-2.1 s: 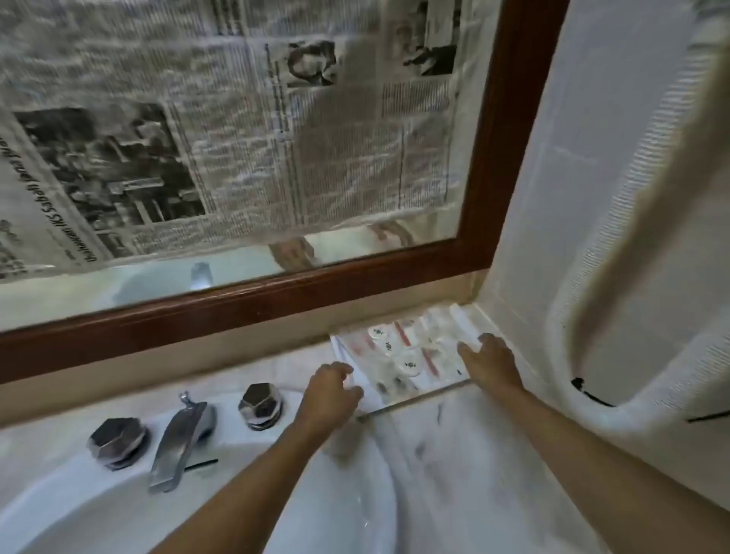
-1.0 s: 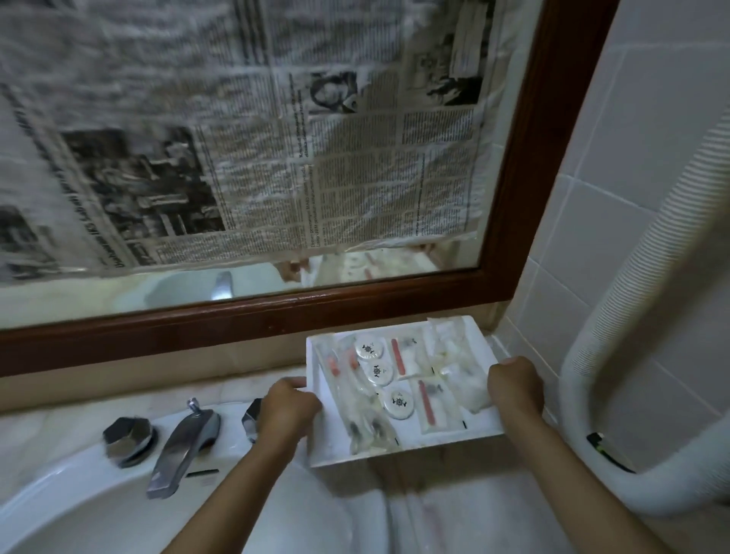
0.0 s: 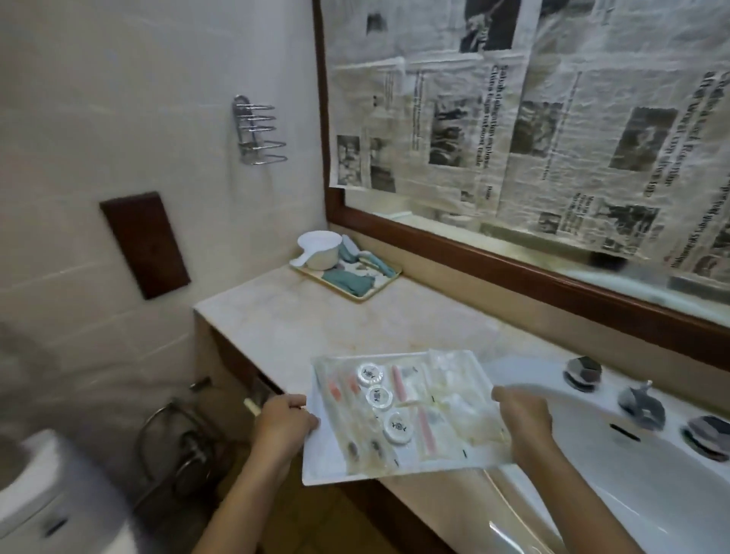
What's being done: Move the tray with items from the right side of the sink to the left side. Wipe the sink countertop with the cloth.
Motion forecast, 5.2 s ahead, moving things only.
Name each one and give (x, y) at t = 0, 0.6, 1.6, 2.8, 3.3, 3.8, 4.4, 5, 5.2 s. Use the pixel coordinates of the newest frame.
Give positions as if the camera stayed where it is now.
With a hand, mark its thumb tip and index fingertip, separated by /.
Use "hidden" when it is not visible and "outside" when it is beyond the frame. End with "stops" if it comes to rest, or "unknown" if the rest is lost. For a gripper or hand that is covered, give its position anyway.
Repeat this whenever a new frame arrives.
white tray with toiletries: (407, 415) (279, 342) (248, 305) (254, 300) stops
green cloth: (348, 281) (348, 281) (348, 281) (345, 279) (361, 275) (438, 365) (466, 340) (436, 349) (411, 340)
left hand: (315, 420)/(313, 403) (216, 366)/(217, 354) (216, 325)/(215, 325) (305, 325)/(303, 316) (305, 317)/(304, 302) (346, 325)/(351, 313) (362, 323)/(368, 312) stops
right hand: (493, 395)/(498, 407) (328, 312)/(335, 319) (278, 282)/(287, 281) (341, 287)/(347, 280) (364, 276)/(361, 280) (431, 381)/(438, 377) (447, 331)/(461, 324) (419, 346)/(429, 336) (397, 330)/(409, 321)

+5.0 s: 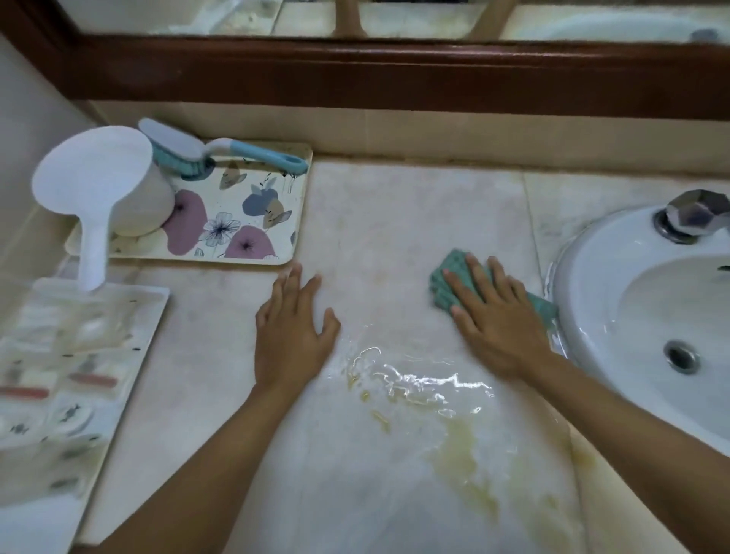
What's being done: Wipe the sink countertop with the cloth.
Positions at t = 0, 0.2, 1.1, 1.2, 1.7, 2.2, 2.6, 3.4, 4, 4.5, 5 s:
green cloth: (485, 295) (430, 295) (382, 440) (429, 431) (370, 481) (453, 454) (543, 424) (689, 548) outside outside outside
left hand: (327, 313)/(316, 279) (326, 312)/(316, 279) (274, 390)/(269, 347) (273, 389)/(269, 348) (275, 387)/(269, 350) (317, 390)/(307, 357) (404, 393)/(397, 347) (408, 396)/(401, 354) (669, 531)/(634, 459) (680, 517)/(643, 455) outside
right hand: (458, 304)/(452, 269) (397, 291)/(402, 257) (356, 453)/(351, 401) (400, 437)/(398, 388) (338, 492)/(338, 436) (412, 451)/(419, 400) (499, 413)/(511, 366) (624, 520)/(627, 464) outside outside outside

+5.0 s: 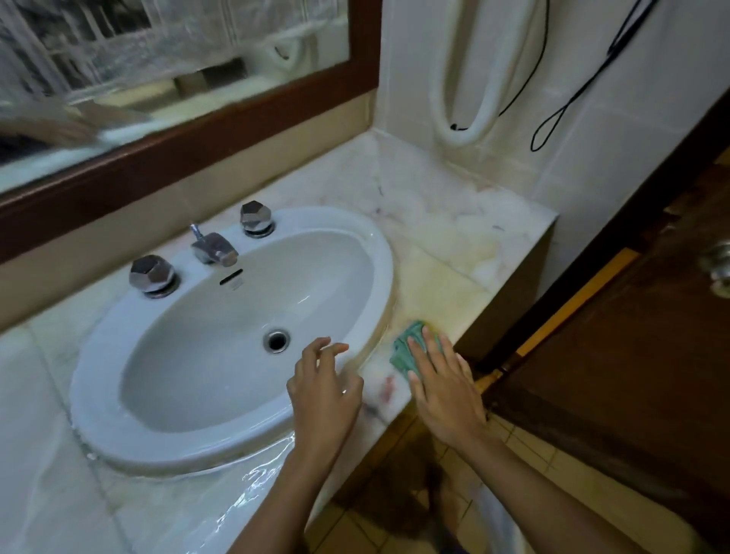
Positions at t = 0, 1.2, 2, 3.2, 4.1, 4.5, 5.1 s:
green cloth: (422, 354) (469, 260) (465, 270) (439, 270) (420, 210) (372, 157) (455, 237)
left hand: (351, 377)/(349, 350) (392, 276)/(369, 278) (391, 278)/(367, 281) (384, 276)/(367, 284) (387, 235)/(345, 236) (386, 236)/(343, 237) (388, 230)/(347, 236)
right hand: (414, 370)/(414, 335) (450, 272)/(439, 248) (450, 283)/(436, 258) (427, 285)/(411, 261) (408, 222)/(395, 208) (355, 157)/(356, 146) (444, 249)/(430, 231)

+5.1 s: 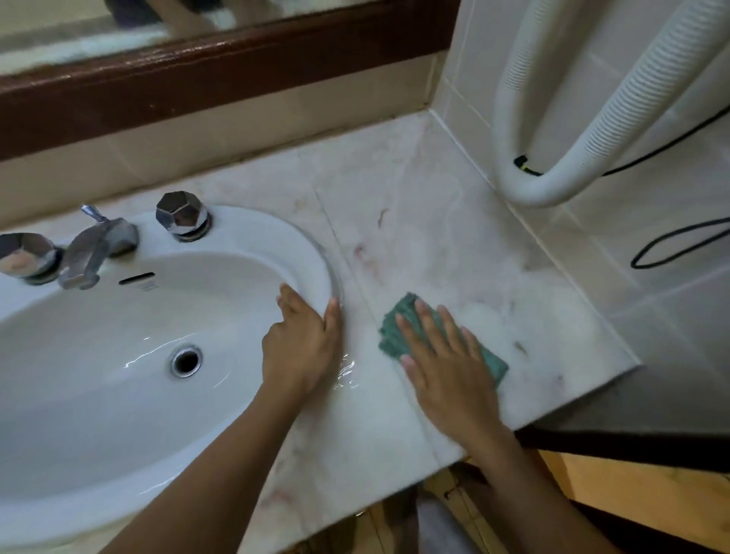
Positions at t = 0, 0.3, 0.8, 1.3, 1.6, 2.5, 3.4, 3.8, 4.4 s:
green cloth: (438, 344) (454, 312) (449, 368) outside outside outside outside outside outside
left hand: (334, 300)/(283, 283) (331, 303)/(279, 287) (214, 474)/(221, 421) outside outside outside outside outside outside/(74, 532)
right hand: (410, 357)/(409, 315) (421, 307)/(435, 275) (410, 366)/(426, 322) outside/(161, 550) outside/(154, 537) outside outside outside/(166, 530) outside

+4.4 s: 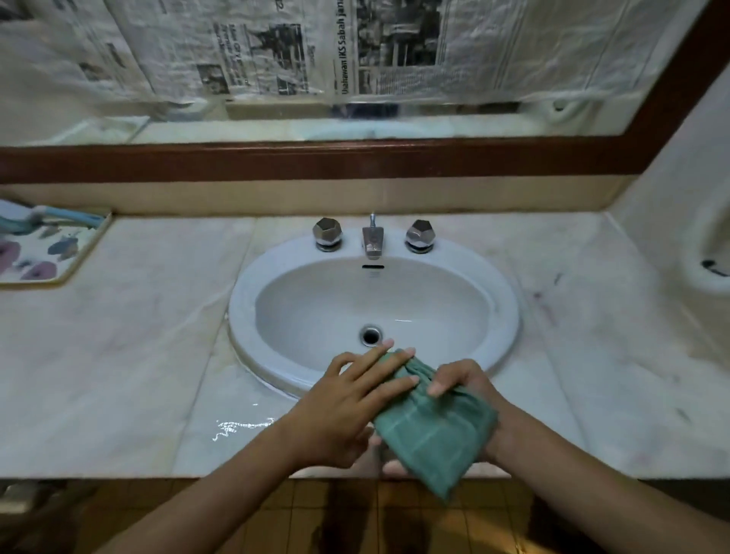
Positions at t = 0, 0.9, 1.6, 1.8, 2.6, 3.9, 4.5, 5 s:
green cloth: (433, 425) (385, 281) (398, 359) (418, 371) (610, 363) (649, 315) (648, 388) (620, 413)
left hand: (371, 431)/(412, 370) (370, 287)/(367, 284) (393, 373)/(390, 359) (403, 382)/(404, 335) (522, 318)/(495, 289) (524, 317)/(500, 292) (529, 318)/(506, 292) (527, 320)/(501, 295)
right hand: (416, 386)/(403, 380) (396, 294)/(396, 292) (399, 378)/(405, 367) (403, 370)/(423, 379) (567, 352)/(574, 334) (627, 293)/(632, 280) (621, 369)/(620, 344) (587, 406)/(583, 372)

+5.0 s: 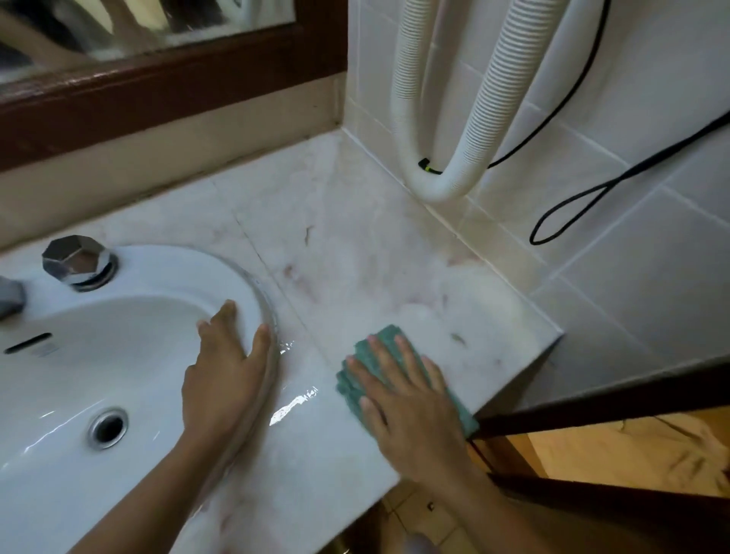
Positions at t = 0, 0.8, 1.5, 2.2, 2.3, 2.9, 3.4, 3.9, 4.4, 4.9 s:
green cloth: (399, 386) (403, 397) outside (336, 489) (400, 412) (461, 310) (443, 387) (332, 409) outside outside
left hand: (262, 328)/(227, 303) (180, 471)/(195, 459) outside outside/(101, 537) outside/(112, 528) (112, 544)/(121, 523) (207, 447)/(187, 441) (195, 506)/(178, 464) outside outside
right hand: (366, 398)/(352, 355) (371, 398)/(358, 353) outside (306, 518)/(279, 462) (370, 425)/(358, 373) (431, 297)/(441, 267) (411, 378)/(421, 333) (290, 417)/(295, 363) outside outside

